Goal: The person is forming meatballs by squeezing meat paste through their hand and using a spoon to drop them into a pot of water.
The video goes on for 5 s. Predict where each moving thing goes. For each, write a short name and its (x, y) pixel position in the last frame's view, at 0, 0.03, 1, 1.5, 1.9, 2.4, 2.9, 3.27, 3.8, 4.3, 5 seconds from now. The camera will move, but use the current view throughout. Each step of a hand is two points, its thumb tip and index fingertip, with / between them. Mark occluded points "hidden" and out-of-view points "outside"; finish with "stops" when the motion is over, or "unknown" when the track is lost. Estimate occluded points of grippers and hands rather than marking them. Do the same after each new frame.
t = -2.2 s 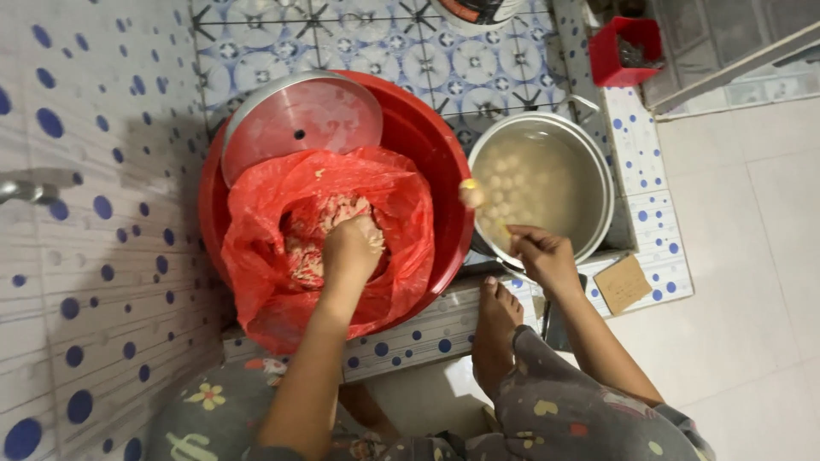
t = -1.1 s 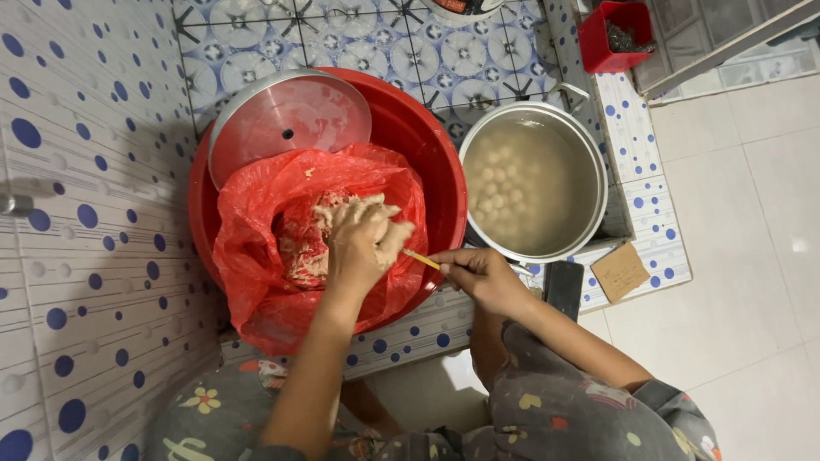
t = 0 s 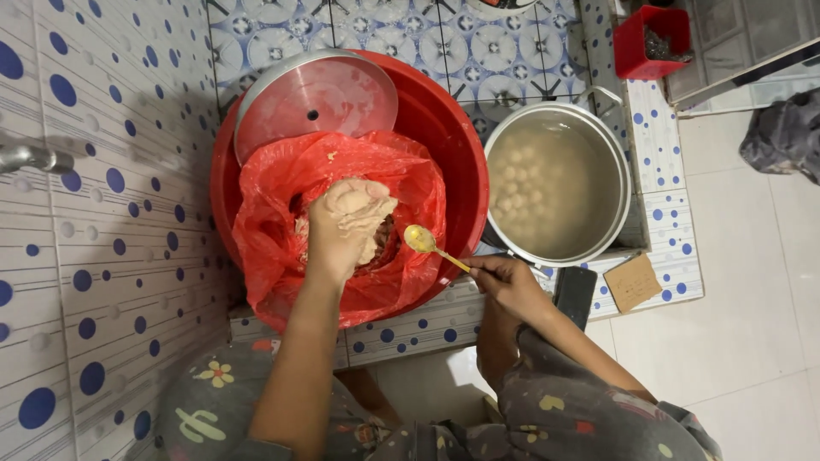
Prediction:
gold spoon: (443, 254) (443, 254) (442, 255) (443, 254) (443, 254) (442, 253) (461, 202) (415, 210) (430, 235) (570, 204) (425, 254)
handful of meat paste: (356, 207) (355, 208) (365, 213) (367, 213) (369, 216) (371, 216) (373, 213) (384, 231) (385, 227) (384, 217) (391, 220)
pale meatball: hidden hidden hidden hidden hidden hidden hidden (374, 213) (403, 218) hidden hidden
left hand: (379, 215)/(374, 195) (382, 214)/(372, 199) (386, 205)/(359, 218) (383, 226)/(384, 204) (386, 207)/(390, 211) (399, 210)/(383, 219) (403, 222)/(395, 189) (408, 213)/(394, 237) (392, 223)/(391, 220) (391, 216)/(388, 219) (379, 185)/(378, 209)
right hand: (475, 275)/(462, 265) (474, 275)/(461, 265) (473, 274)/(461, 266) (474, 274)/(462, 267) (473, 274)/(461, 267) (473, 274)/(461, 267) (492, 237)/(482, 221) (466, 241)/(444, 224) (470, 249)/(456, 239) (578, 228)/(577, 217) (467, 262)/(452, 259)

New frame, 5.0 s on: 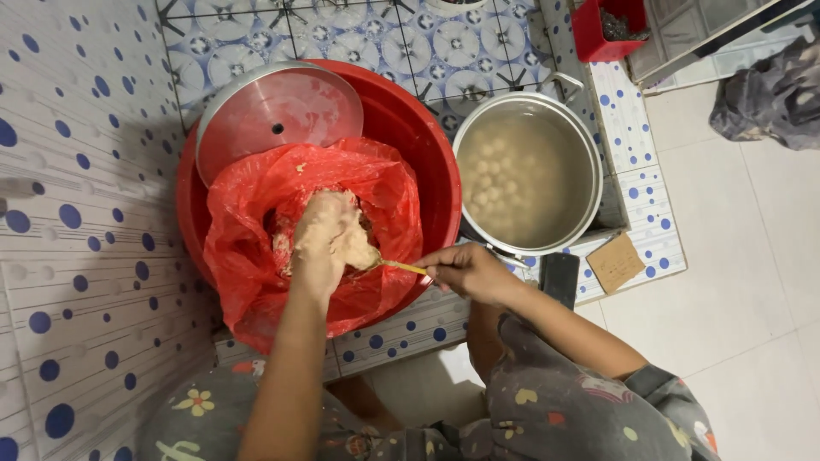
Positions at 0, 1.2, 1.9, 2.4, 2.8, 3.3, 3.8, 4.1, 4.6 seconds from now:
gold spoon: (391, 264) (487, 197) (492, 193) (481, 193) (477, 195) (466, 197) (384, 225) (373, 241) (469, 217)
handful of meat paste: (346, 236) (347, 233) (309, 235) (318, 235) (321, 230) (331, 238) (348, 250) (352, 251) (355, 235)
pale meatball: hidden hidden hidden hidden hidden hidden (337, 235) (340, 230) (444, 193)
left hand: (329, 201)/(332, 226) (361, 213)/(361, 221) (322, 209)/(321, 230) (331, 221)/(319, 224) (359, 230)/(344, 202) (357, 236)/(350, 218) (360, 246)/(353, 226) (366, 229)/(363, 230) (360, 232)/(357, 233)
right hand: (434, 267)/(419, 265) (506, 212)/(500, 205) (512, 220)/(503, 208) (506, 221)/(497, 210) (502, 223)/(493, 211) (493, 225)/(481, 212) (435, 248)/(413, 235) (421, 264)/(401, 251) (502, 235)/(493, 227)

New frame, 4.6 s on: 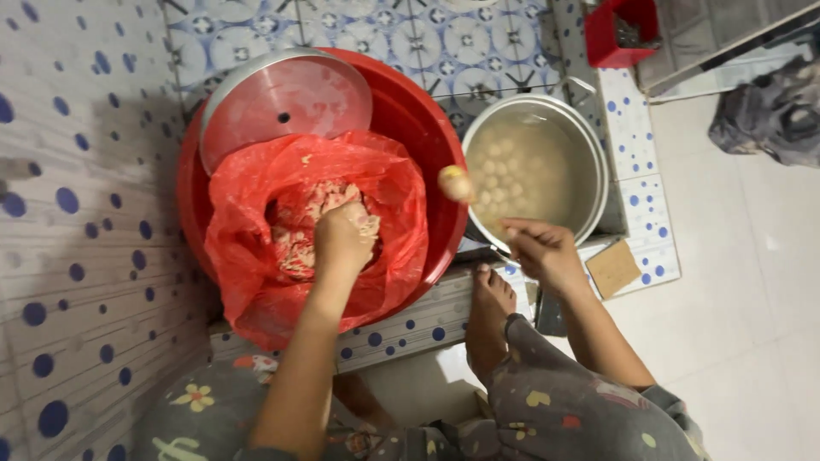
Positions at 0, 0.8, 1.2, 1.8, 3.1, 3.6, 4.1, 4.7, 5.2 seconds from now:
gold spoon: (480, 213) (415, 242) (389, 256) (393, 223) (344, 293) (332, 292) (344, 293) (424, 217) (425, 224)
handful of meat paste: (363, 224) (349, 244) (339, 240) (342, 231) (147, 172) (194, 124) (236, 143) (275, 171) (316, 229)
left hand: (368, 222)/(365, 223) (369, 223)/(345, 224) (341, 202)/(328, 212) (305, 191)/(340, 206) (80, 143)/(97, 139) (128, 88)/(150, 111) (193, 100)/(208, 119) (329, 163)/(292, 190) (344, 216)/(334, 208)
right hand: (513, 232)/(504, 224) (446, 257)/(434, 247) (429, 269)/(414, 260) (438, 258)/(416, 237) (372, 321)/(362, 328) (358, 336)/(348, 337) (364, 338)/(356, 335) (438, 260)/(432, 247) (438, 254)/(436, 250)

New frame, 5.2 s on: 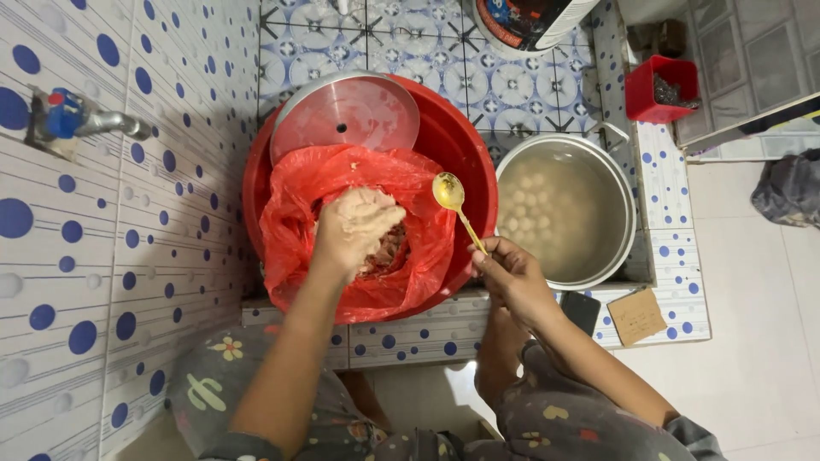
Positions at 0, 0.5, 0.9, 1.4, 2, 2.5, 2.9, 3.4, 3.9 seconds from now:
gold spoon: (465, 223) (534, 180) (482, 201) (461, 206) (425, 222) (502, 230) (589, 217) (433, 263) (442, 250)
handful of meat paste: (368, 215) (379, 219) (384, 223) (388, 220) (395, 232) (387, 219) (390, 223) (402, 220) (390, 224)
pale meatball: hidden hidden hidden hidden (387, 218) (481, 207) hidden hidden hidden
left hand: (394, 207)/(386, 199) (392, 215)/(391, 205) (405, 229)/(398, 216) (410, 226)/(400, 209) (416, 223)/(411, 215) (399, 219)/(393, 220) (404, 224)/(392, 227) (420, 219)/(416, 199) (371, 183)/(389, 212)
right hand: (473, 251)/(471, 249) (532, 224)/(523, 214) (501, 237)/(487, 229) (494, 233)/(483, 220) (465, 248)/(448, 238) (528, 251)/(520, 240) (594, 248)/(592, 236) (468, 273)/(454, 267) (474, 265)/(461, 255)

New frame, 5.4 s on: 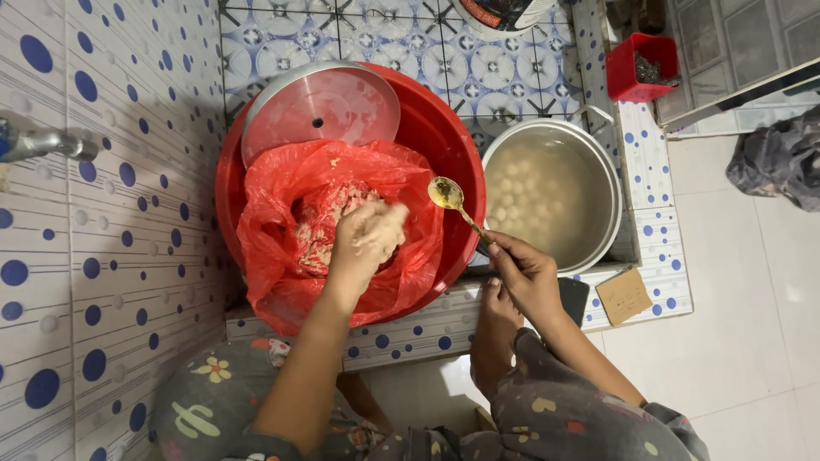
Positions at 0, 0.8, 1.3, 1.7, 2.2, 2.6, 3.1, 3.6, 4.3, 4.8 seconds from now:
gold spoon: (468, 219) (466, 220) (466, 222) (448, 225) (425, 242) (462, 243) (520, 199) (440, 233) (429, 243) (422, 243)
handful of meat paste: (382, 228) (380, 226) (383, 229) (386, 234) (394, 244) (387, 237) (386, 236) (385, 219) (373, 219) (381, 240)
pale meatball: hidden hidden hidden hidden (389, 229) (438, 224) hidden hidden hidden hidden
left hand: (398, 223)/(400, 214) (406, 231)/(399, 209) (405, 228)/(394, 229) (416, 239)/(401, 218) (415, 239)/(409, 235) (392, 244)/(391, 240) (395, 239)/(391, 239) (398, 223)/(388, 212) (393, 220)/(377, 211) (381, 191)/(402, 228)
right hand: (493, 250)/(485, 235) (491, 251)/(482, 236) (492, 253)/(483, 239) (484, 254)/(472, 239) (465, 271)/(447, 255) (497, 265)/(486, 255) (532, 224)/(530, 212) (471, 259)/(458, 245) (458, 267)/(447, 255) (461, 266)/(449, 252)

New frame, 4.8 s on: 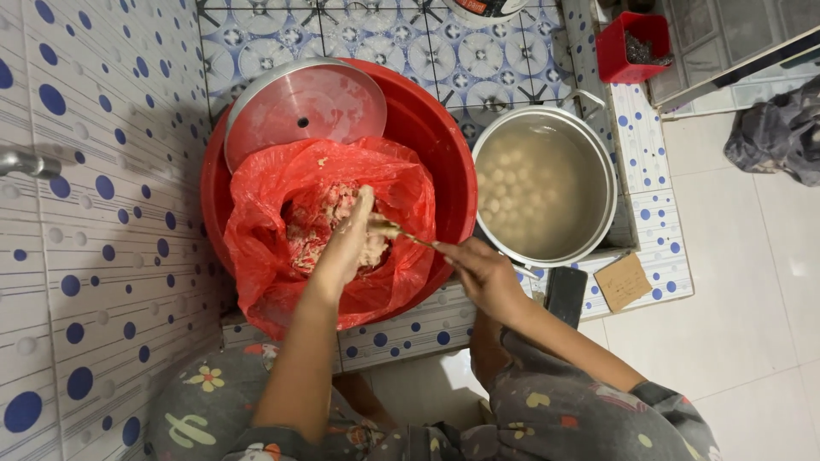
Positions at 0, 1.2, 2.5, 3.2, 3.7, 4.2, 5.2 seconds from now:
gold spoon: (410, 237) (467, 220) (475, 219) (493, 216) (583, 268) (630, 300) (633, 272)
handful of meat paste: (370, 236) (336, 244) (338, 222) (307, 205) (274, 272) (320, 243) (308, 220)
left hand: (367, 187)/(391, 223) (338, 255)/(333, 246) (350, 245)/(343, 222) (314, 195)/(311, 198) (234, 230)/(267, 256) (312, 216)/(297, 205) (310, 195)/(297, 196)
right hand: (450, 258)/(437, 245) (502, 253)/(490, 236) (507, 252)/(497, 236) (524, 251)/(515, 238) (607, 304)/(599, 291) (657, 335)/(649, 317) (636, 301)/(631, 295)

